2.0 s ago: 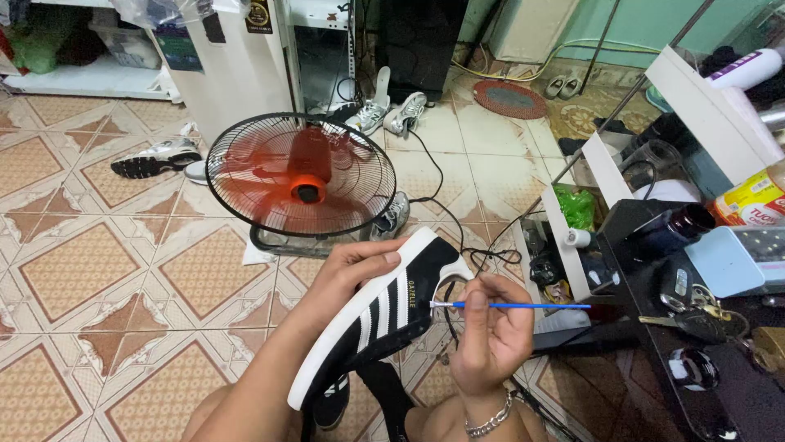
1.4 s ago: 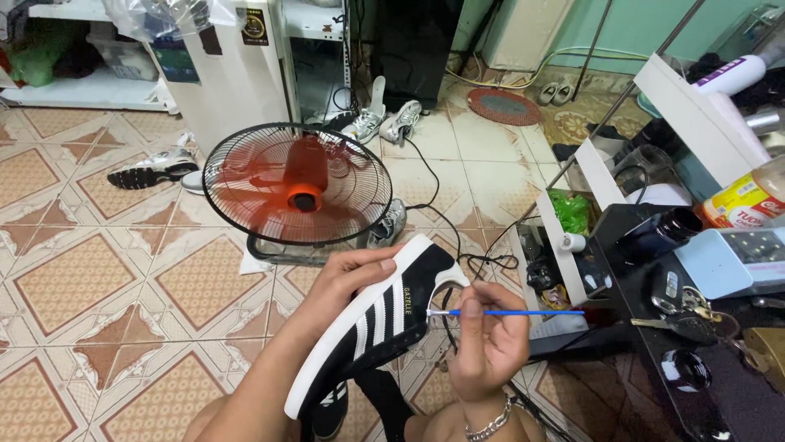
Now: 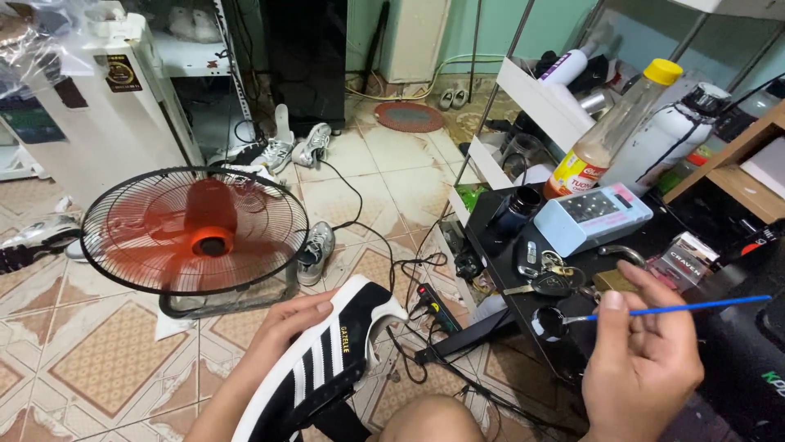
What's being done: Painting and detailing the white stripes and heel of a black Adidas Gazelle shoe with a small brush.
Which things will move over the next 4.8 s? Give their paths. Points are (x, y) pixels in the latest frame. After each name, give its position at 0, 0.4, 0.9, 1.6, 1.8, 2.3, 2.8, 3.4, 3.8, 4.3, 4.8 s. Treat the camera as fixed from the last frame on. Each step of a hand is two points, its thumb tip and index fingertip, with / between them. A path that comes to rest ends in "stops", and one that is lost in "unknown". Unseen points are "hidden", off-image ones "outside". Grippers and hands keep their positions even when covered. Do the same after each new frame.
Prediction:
small blue paintbrush: (665, 309) (661, 317) (488, 318) (425, 315) (430, 315) (431, 313) (433, 318) (432, 315) (583, 366) (662, 317) (646, 320)
left hand: (326, 308)/(345, 296) (322, 306)/(343, 294) (311, 300)/(333, 284) (311, 303)/(333, 281) (311, 303)/(333, 282) (312, 303)/(333, 284) (314, 304)/(335, 284) (318, 306)/(339, 288) stops
right hand: (615, 293)/(634, 275) (625, 292)/(649, 271) (470, 300)/(476, 294) (394, 315)/(404, 295) (398, 313)/(406, 294) (397, 312)/(406, 294) (402, 312)/(411, 297) (398, 309)/(407, 294) (571, 337)/(583, 333) (634, 294)/(658, 277) (650, 297)/(660, 281)

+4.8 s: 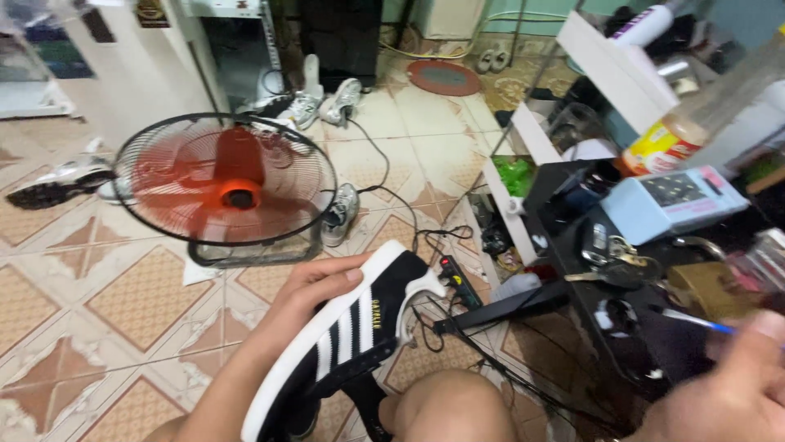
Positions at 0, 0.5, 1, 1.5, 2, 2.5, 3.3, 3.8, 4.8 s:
small blue paintbrush: (726, 329) (531, 307) (478, 294) (476, 294) (478, 292) (482, 300) (480, 311) (599, 351) (709, 325)
right hand: (737, 304)/(751, 287) (511, 288)/(514, 286) (448, 287)/(459, 273) (444, 287)/(456, 272) (445, 286)/(457, 271) (446, 287)/(460, 276) (434, 295)/(451, 279) (592, 319)/(616, 313) (715, 306)/(719, 300)

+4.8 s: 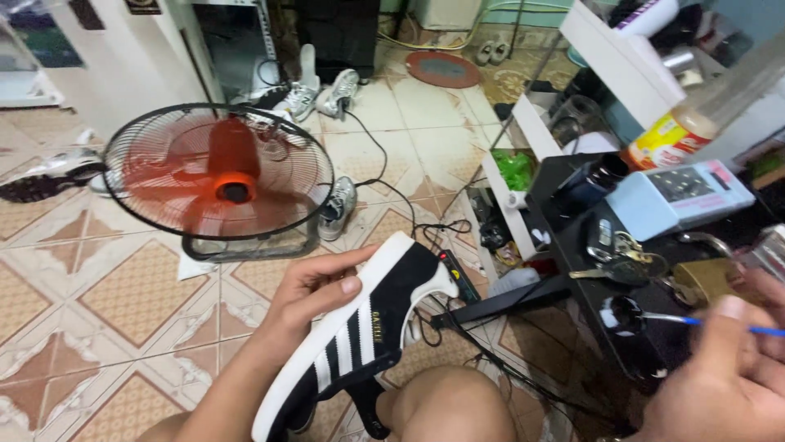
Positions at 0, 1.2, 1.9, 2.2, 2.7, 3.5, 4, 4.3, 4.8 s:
small blue paintbrush: (718, 324) (544, 314) (718, 330) (719, 322) (647, 346) (488, 294) (496, 299) (495, 311) (662, 369)
left hand: (356, 284)/(379, 254) (355, 311)/(383, 260) (357, 284)/(380, 254) (352, 276)/(376, 248) (355, 278)/(379, 250) (361, 277)/(381, 248) (362, 277)/(380, 247) (362, 278)/(381, 247) (354, 278)/(375, 247)
right hand: (725, 305)/(729, 299) (498, 287)/(512, 287) (740, 303)/(760, 293) (705, 298)/(737, 276) (669, 391)/(664, 389) (454, 283)/(468, 269) (459, 285)/(473, 276) (448, 288)/(468, 278) (637, 334)/(671, 331)

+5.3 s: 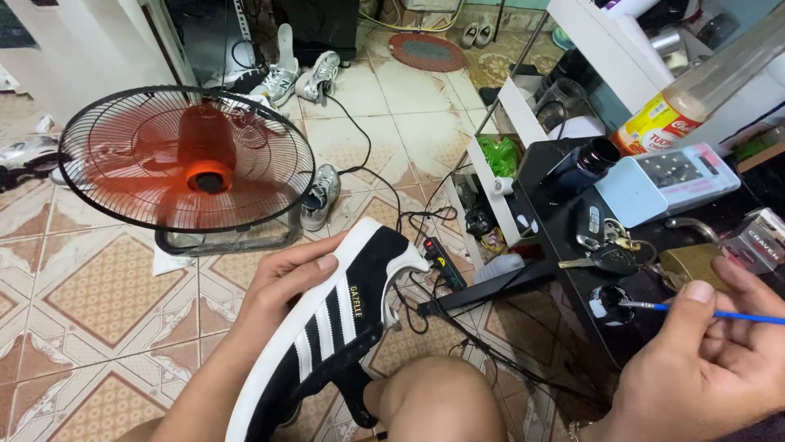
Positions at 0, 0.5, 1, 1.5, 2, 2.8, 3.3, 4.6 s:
small blue paintbrush: (705, 312) (696, 311) (495, 291) (472, 289) stops
left hand: (329, 265)/(352, 237) (332, 264)/(354, 237) (333, 264)/(359, 234) (334, 265)/(358, 236) (334, 266)/(358, 236) (337, 268)/(361, 237) (340, 269)/(363, 239) (344, 271)/(366, 243)
right hand: (699, 284)/(729, 265) (714, 305)/(696, 312) (480, 279)/(485, 271) (443, 282)/(456, 261) (433, 280)/(446, 260) stops

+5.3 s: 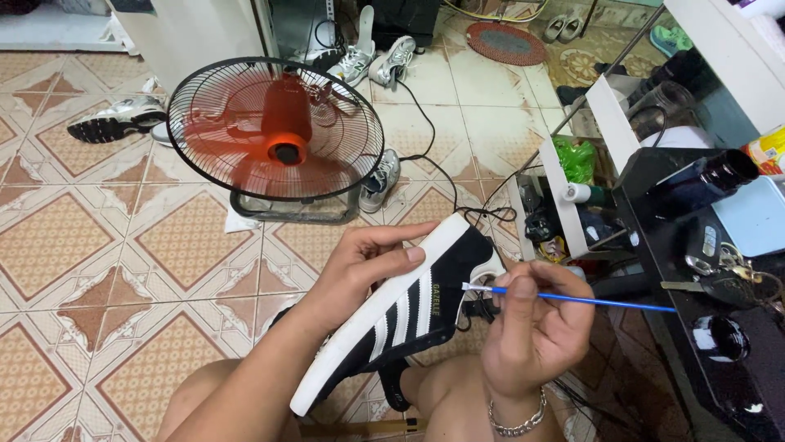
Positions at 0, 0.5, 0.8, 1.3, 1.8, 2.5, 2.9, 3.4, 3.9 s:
small blue paintbrush: (567, 298) (553, 289) (555, 290) (557, 293) (557, 295) (555, 297) (552, 298) (557, 298) (666, 361)
right hand: (519, 278)/(541, 263) (511, 273)/(532, 257) (510, 273)/(532, 258) (516, 274)/(536, 260) (514, 277)/(534, 268) (510, 279)/(535, 265) (504, 281)/(530, 267) (513, 278)/(534, 265) (674, 342)/(689, 335)

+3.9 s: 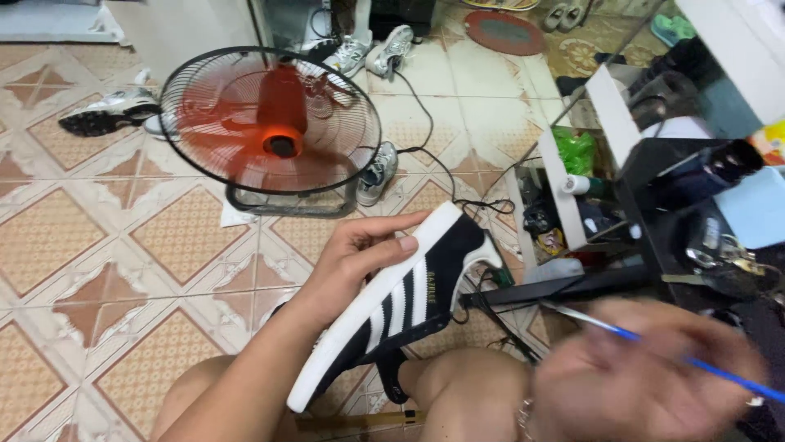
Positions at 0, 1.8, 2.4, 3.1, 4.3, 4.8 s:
black Adidas Gazelle shoe with white stripes: (395, 304) (394, 289) (390, 281) (389, 279) (386, 259) (386, 252)
small blue paintbrush: (669, 351) hidden (557, 302) (552, 319) (662, 357) (761, 371)
left hand: (412, 249)/(434, 219) (403, 231)/(427, 209) (396, 222)/(418, 202) (394, 221)/(417, 200) (378, 208)/(393, 171) (358, 210)/(364, 158)

